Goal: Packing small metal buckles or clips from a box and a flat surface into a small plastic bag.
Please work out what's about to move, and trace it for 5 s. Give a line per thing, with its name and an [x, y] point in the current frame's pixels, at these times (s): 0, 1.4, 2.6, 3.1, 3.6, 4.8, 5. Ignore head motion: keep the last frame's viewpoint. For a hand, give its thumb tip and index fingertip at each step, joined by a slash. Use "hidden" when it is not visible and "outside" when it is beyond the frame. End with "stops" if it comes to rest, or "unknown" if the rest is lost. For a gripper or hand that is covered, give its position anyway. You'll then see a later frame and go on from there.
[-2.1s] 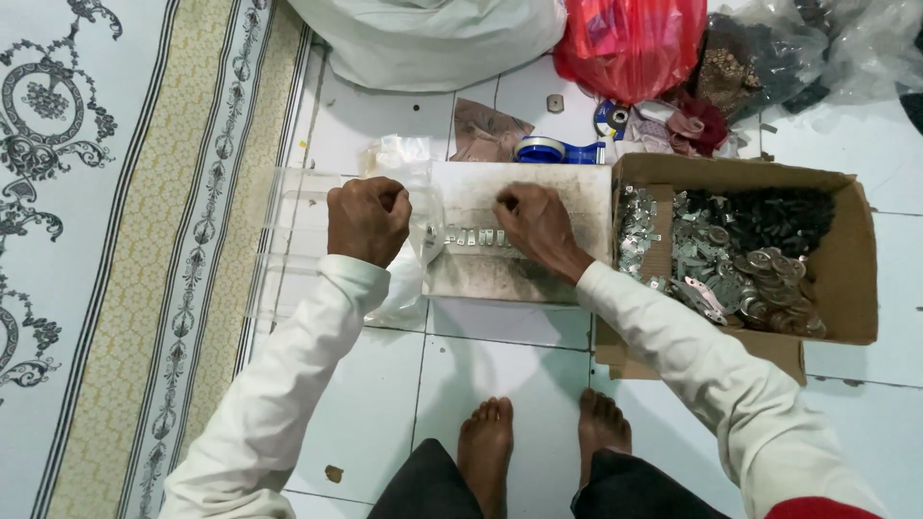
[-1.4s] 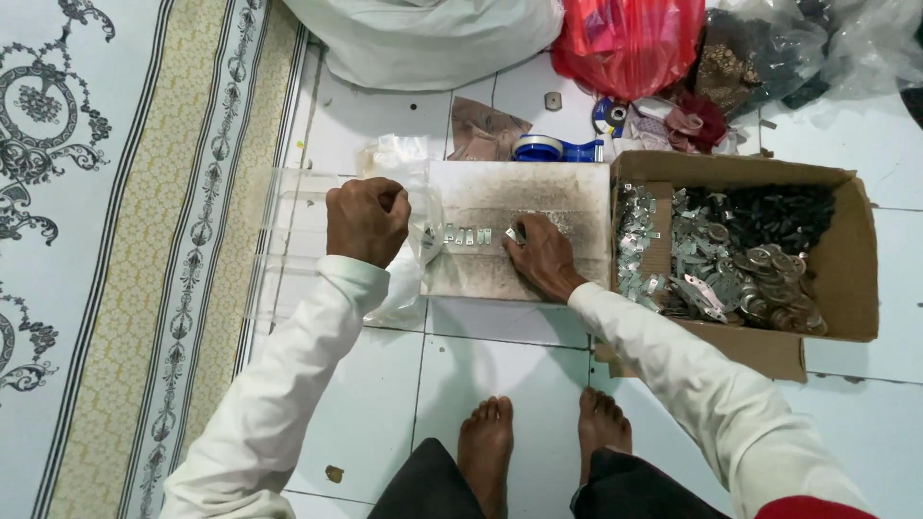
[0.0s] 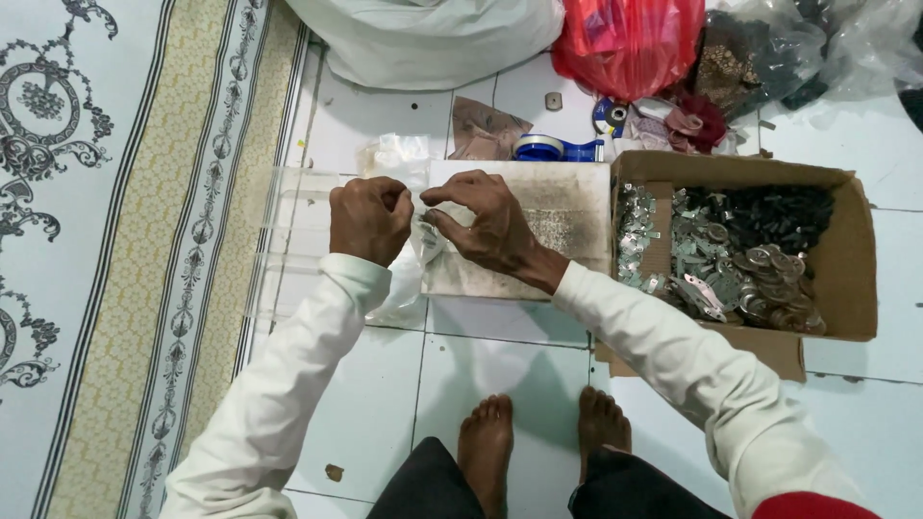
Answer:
small clear plastic bag: [425, 231] [413, 224] [420, 226] [414, 225] [405, 225] [417, 222] [417, 222]
small silver metal clips: hidden [497, 228] [447, 174] hidden hidden hidden hidden
small silver metal clips: [453, 233] [453, 233] [453, 233] [453, 233] hidden [482, 228] [483, 224]
left hand: [402, 193]/[405, 192] [384, 194]/[388, 192] [394, 193]/[397, 193] [386, 195]/[391, 194] [379, 198]/[383, 198] [388, 195]/[393, 194] [389, 195]/[394, 192]
right hand: [433, 214]/[420, 199] [493, 235]/[498, 228] [444, 187]/[452, 172] [450, 174]/[448, 174] [436, 234]/[448, 228] [473, 239]/[486, 226] [480, 227]/[486, 224]

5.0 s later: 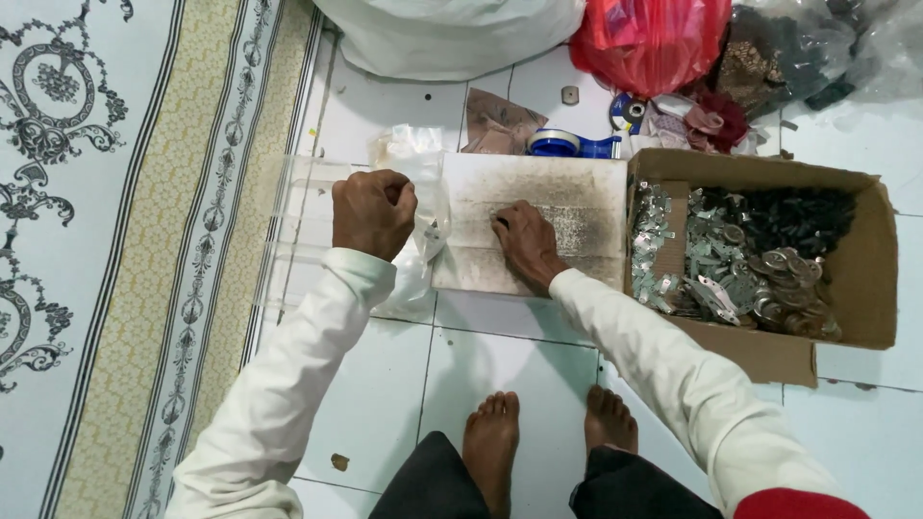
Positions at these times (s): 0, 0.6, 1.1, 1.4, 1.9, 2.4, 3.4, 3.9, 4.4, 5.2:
small clear plastic bag: [431, 216] [443, 215] [457, 221] [469, 220] [521, 234] [541, 223] [561, 216] [572, 172] [539, 255] [534, 257]
small silver metal clips: [496, 219] [492, 154] hidden hidden hidden hidden hidden hidden hidden hidden
left hand: [404, 187]/[409, 185] [417, 183]/[421, 182] [432, 181]/[438, 182] [443, 176]/[445, 171] [485, 199]/[496, 195] [486, 177]/[506, 167] [543, 193]/[538, 188] [541, 142]/[558, 118] [513, 333]/[527, 321] [488, 300]/[512, 287]
right hand: [492, 222]/[499, 219] [497, 159]/[496, 155] [464, 193]/[455, 191] [488, 222]/[492, 220] [551, 233]/[554, 229] [567, 213]/[576, 208] [599, 202]/[609, 187] [612, 151]/[620, 108] [563, 363]/[554, 324] [568, 314]/[547, 287]

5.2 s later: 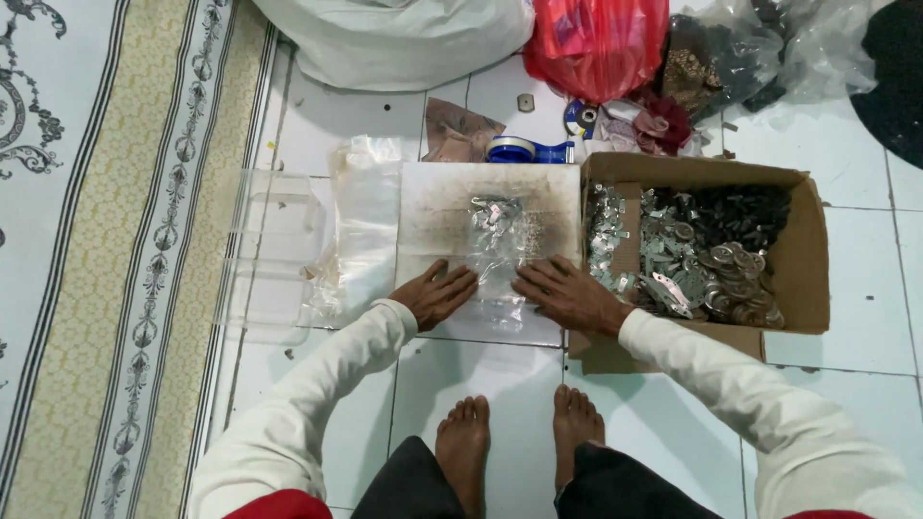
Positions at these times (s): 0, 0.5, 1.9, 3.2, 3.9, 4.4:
small clear plastic bag: [496, 257] [499, 248] [497, 241] [498, 236] stops
left hand: [454, 302]/[477, 287] [473, 301]/[474, 294] [481, 297]/[478, 290] [478, 280]/[479, 280] [479, 269]/[486, 262] [483, 255]/[487, 256]
right hand: [533, 312]/[509, 285] [521, 297]/[522, 293] [509, 298]/[509, 293] [515, 278]/[513, 277] [514, 272]/[515, 268] [517, 258]/[512, 253]

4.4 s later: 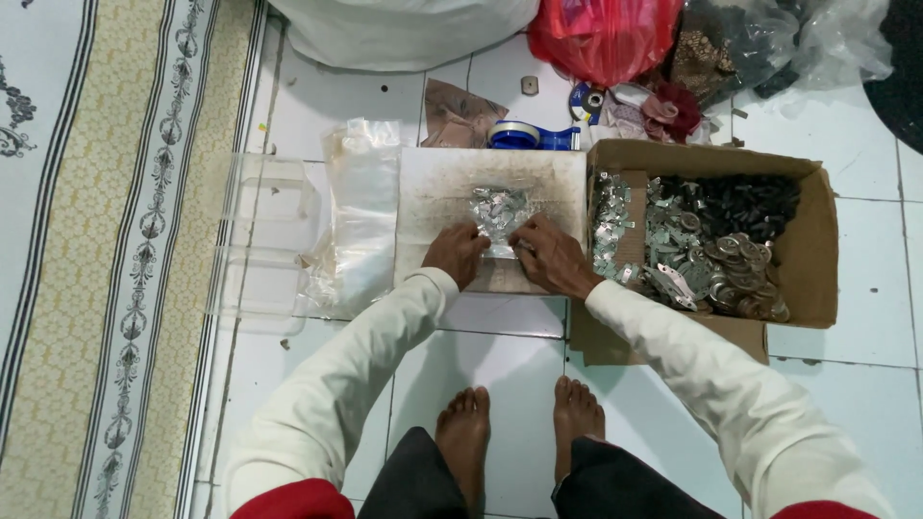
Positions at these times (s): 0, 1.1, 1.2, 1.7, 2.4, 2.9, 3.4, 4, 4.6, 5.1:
strip of clear tape: hidden hidden hidden hidden hidden hidden [577, 139] [574, 140] [587, 132] [580, 101]
left hand: [481, 246]/[486, 247] [488, 248]/[493, 243] [486, 256]/[496, 245] [488, 269]/[505, 238] stops
right hand: [518, 250]/[512, 245] [521, 235]/[517, 228] [524, 234]/[517, 231] [575, 136]/[571, 128] [562, 137]/[561, 138] [555, 127]/[567, 139] [579, 151]/[589, 153] [570, 144]/[593, 141] [591, 141]/[584, 123] [575, 120]/[577, 88]

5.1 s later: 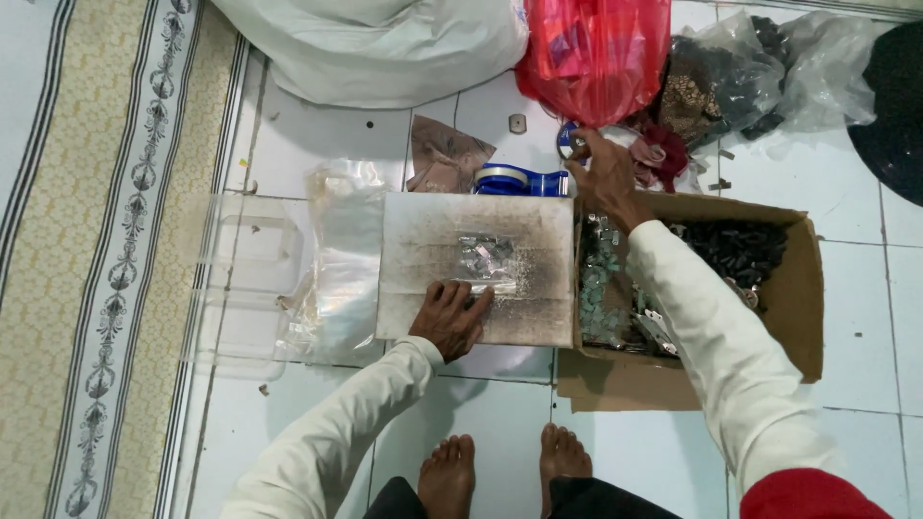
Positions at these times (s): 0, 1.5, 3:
small clear plastic bag: [487, 264] [470, 270] [480, 261]
strip of clear tape: [571, 150] [467, 259] hidden
left hand: [476, 316]/[491, 290] [481, 322]/[490, 302] [457, 299]/[442, 275]
right hand: [566, 168]/[568, 138] [490, 280]/[446, 233] [490, 254]/[493, 224]

